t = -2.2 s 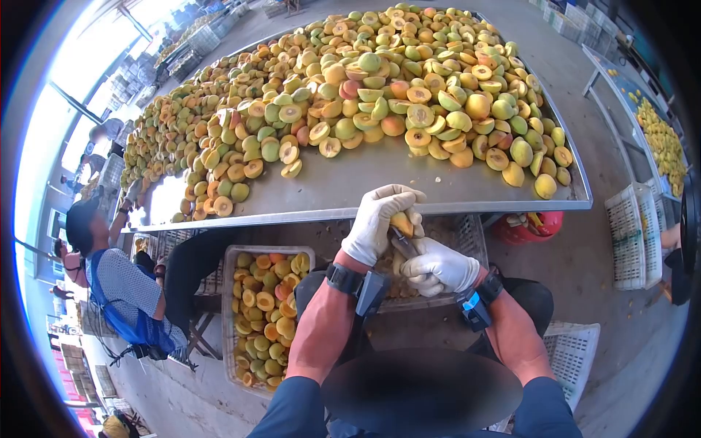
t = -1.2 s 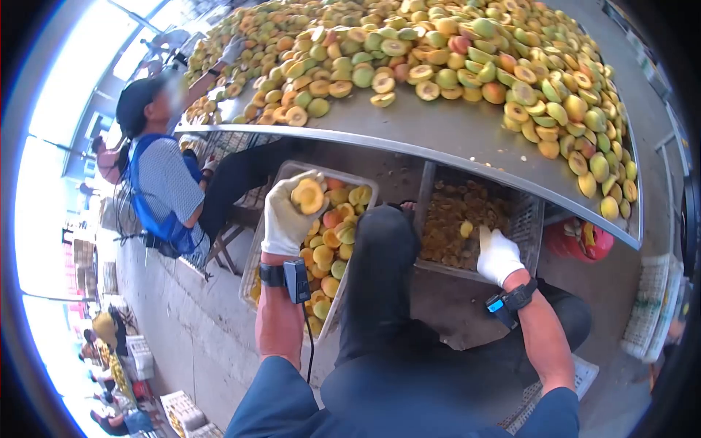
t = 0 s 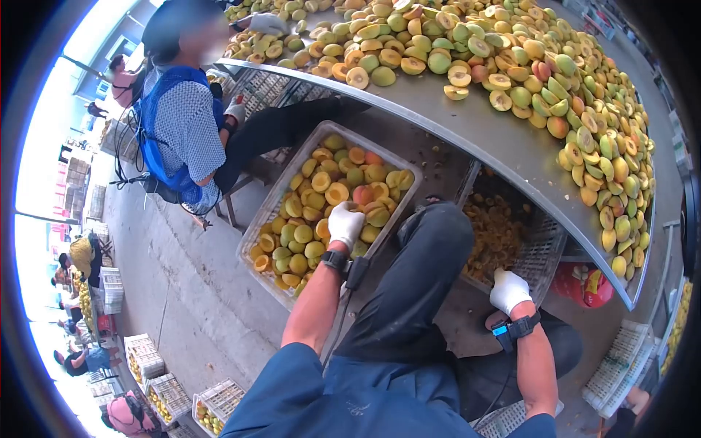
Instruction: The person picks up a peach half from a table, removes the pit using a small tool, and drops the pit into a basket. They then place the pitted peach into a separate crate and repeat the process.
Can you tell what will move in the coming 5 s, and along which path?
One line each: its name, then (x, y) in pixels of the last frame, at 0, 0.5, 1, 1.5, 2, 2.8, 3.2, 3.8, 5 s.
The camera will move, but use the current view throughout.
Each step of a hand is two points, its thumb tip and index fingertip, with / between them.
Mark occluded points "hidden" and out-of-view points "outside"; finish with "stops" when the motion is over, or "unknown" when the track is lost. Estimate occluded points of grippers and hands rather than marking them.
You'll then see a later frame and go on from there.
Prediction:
small metal pitting tool: (499, 273) (506, 281) (497, 272) (517, 257) (549, 247) (561, 216) (551, 218) (558, 218) (538, 230)
yellow peach half: (574, 154) (574, 154) (574, 154) (574, 154) (561, 165) (561, 188) (554, 190) (559, 195) (549, 208)
left hand: (362, 211)/(358, 206) (387, 182)/(376, 164) (347, 164)/(339, 155) (567, 144)/(558, 140) (563, 162)/(559, 165) (561, 176)/(570, 177) (554, 170)/(566, 176) (562, 172)/(571, 183) (559, 198)/(566, 197)
right hand: (498, 288)/(498, 280) (498, 309)/(505, 291) (493, 292)/(491, 282) (523, 269)/(522, 268) (552, 262)/(553, 257) (554, 224)/(566, 213) (548, 228)/(555, 222) (551, 228)/(559, 221) (534, 240)/(539, 228)

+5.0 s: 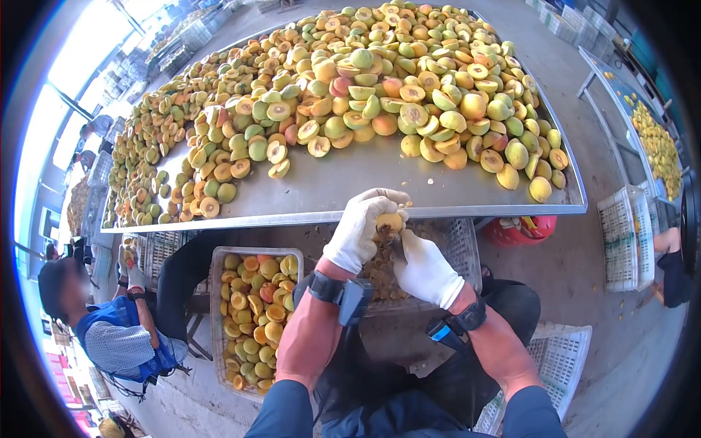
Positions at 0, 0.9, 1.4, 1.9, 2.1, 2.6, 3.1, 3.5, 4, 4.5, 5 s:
small metal pitting tool: (396, 247) (398, 254) (395, 256) (394, 252) (396, 249) (401, 276) (416, 267) (418, 280) stops
yellow peach half: (388, 224) (393, 230) (389, 233) (393, 231) (389, 228) (392, 246) (334, 251) (243, 376) hidden hidden hidden
peach pit with yellow flesh: hidden hidden hidden hidden hidden (384, 261) (400, 264) (404, 283) (407, 272) stops
left hand: (391, 209)/(402, 199) (385, 189)/(404, 204) (391, 191)/(403, 204) (397, 191)/(412, 203) (371, 185)/(399, 197) (405, 193)/(425, 235) (326, 225)/(343, 224) (242, 369)/(241, 372) (264, 387)/(255, 383) (273, 304)/(265, 288) (468, 141)/(470, 115)
right hand: (398, 259)/(398, 244) (394, 281)/(390, 274) (394, 285)/(394, 284) (393, 279)/(393, 277) (398, 282)/(397, 277) (407, 303)/(401, 302) (418, 276)/(419, 270) (424, 293)/(422, 284) (422, 286)/(424, 275) (418, 294)/(422, 281) (427, 290)/(425, 290)

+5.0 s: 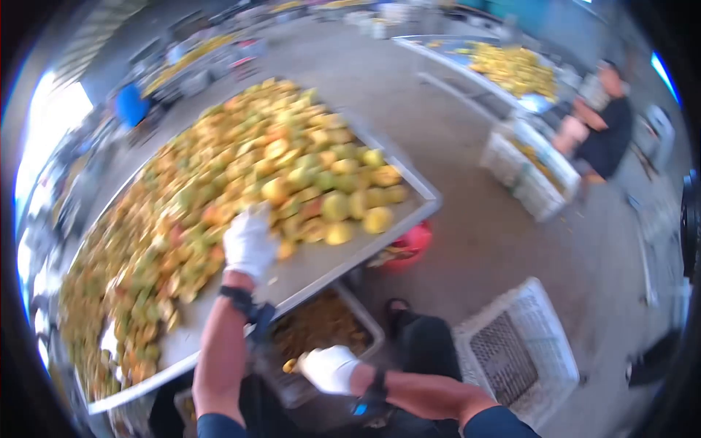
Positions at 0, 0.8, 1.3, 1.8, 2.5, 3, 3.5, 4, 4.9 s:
small metal pitting tool: (300, 362) (278, 342) (241, 327) (254, 317) (264, 331) (262, 332) (267, 333) (264, 331) (252, 339)
yellow peach half: (255, 211) (240, 330) (231, 331) (246, 323) (239, 324) (245, 327) (249, 332) (246, 316) (243, 320)
left hand: (274, 234)/(265, 209) (217, 319)/(241, 319) (212, 325)/(229, 311) (238, 322)/(251, 309) (213, 306)/(245, 306) (223, 309)/(254, 312) (232, 313)/(257, 318) (228, 308)/(243, 303) (228, 303)/(240, 305)
right hand: (309, 372)/(313, 370) (290, 350)/(280, 335) (247, 335)/(252, 327) (257, 325)/(259, 317) (271, 340)/(269, 327) (270, 345)/(268, 331) (278, 345)/(275, 334) (266, 343)/(260, 327) (253, 349)/(253, 341)

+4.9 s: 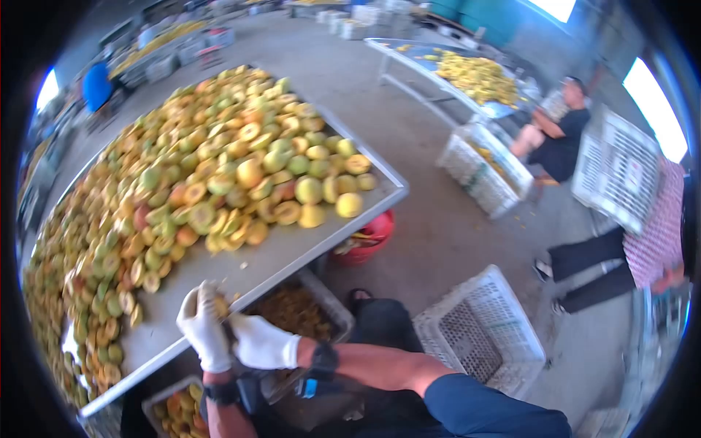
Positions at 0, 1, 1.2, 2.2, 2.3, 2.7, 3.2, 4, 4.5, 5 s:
small metal pitting tool: (228, 327) (232, 339) (235, 340) (281, 334) (279, 338) (261, 340) (257, 345) (275, 335) (257, 332) (253, 325)
yellow peach half: (220, 306) (229, 322) (231, 323) (159, 432) hidden hidden hidden hidden hidden hidden
orange-yellow peach half: hidden hidden hidden hidden hidden hidden hidden hidden (241, 216) (224, 269)
left hand: (204, 286)/(216, 289) (225, 306)/(235, 299) (225, 307)/(236, 302) (158, 425)/(164, 428) (162, 414)/(165, 418) (177, 391)/(169, 398) (188, 381)/(182, 386) (214, 265)/(209, 239) (240, 237)/(248, 222) (229, 247)/(227, 250)
right hand: (230, 338)/(229, 330) (244, 359)/(243, 361) (250, 361)/(249, 363) (292, 338)/(291, 330) (287, 343)/(284, 336) (276, 351)/(276, 346) (274, 354)/(272, 348) (292, 345)/(289, 344) (271, 349)/(269, 346) (309, 329)/(308, 331)

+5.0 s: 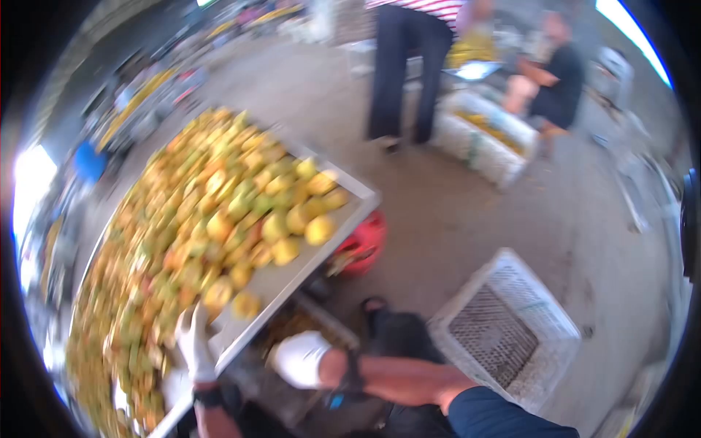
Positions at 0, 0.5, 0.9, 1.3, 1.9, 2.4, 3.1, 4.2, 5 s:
small metal pitting tool: (255, 361) (234, 358) (228, 360) (232, 356) (239, 363) (235, 363) (221, 367) (225, 375) (265, 365)
orange-yellow peach half: (205, 326) (212, 353) (209, 355) (213, 355) (223, 356) (216, 352) (213, 359) (222, 356) (207, 369)
left hand: (202, 308)/(205, 309) (192, 350)/(212, 344) (186, 352)/(209, 341) (192, 348)/(212, 336) (202, 350)/(218, 341) (202, 341)/(212, 335) (185, 345)/(212, 336) (206, 345)/(221, 347) (185, 360)/(206, 359)
right hand: (290, 365)/(292, 366) (247, 367)/(244, 357) (237, 369)/(230, 360) (241, 366)/(231, 355) (245, 372)/(239, 363) (236, 377)/(236, 369) (231, 386)/(233, 387) (234, 390)/(236, 389) (278, 369)/(279, 362)

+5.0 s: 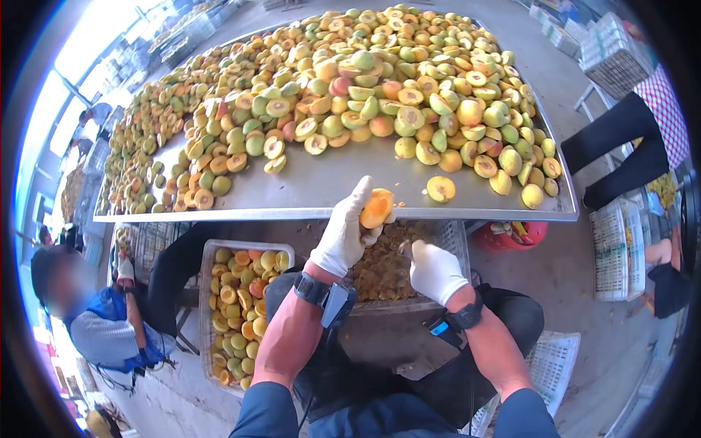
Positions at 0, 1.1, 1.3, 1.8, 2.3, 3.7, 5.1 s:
small metal pitting tool: (406, 250) (418, 235) (407, 252) (404, 273) (384, 282) (417, 271) (434, 196)
orange-yellow peach half: (377, 208) (216, 300) (228, 357) (242, 366) hidden hidden hidden
yellow peach half: (440, 189) (440, 189) (440, 189) (440, 189) (440, 189) (419, 178) (410, 193)
left hand: (364, 180)/(384, 199) (220, 298)/(216, 292) (232, 353)/(226, 353) (249, 363)/(244, 370) (257, 359)/(255, 364) (416, 176)/(416, 177) (397, 179)/(419, 181)
right hand: (418, 264)/(421, 259) (412, 248)/(414, 246) (407, 265)/(407, 253) (401, 284)/(402, 276) (391, 295)/(394, 284) (425, 286)/(422, 281) (416, 205)/(411, 206)

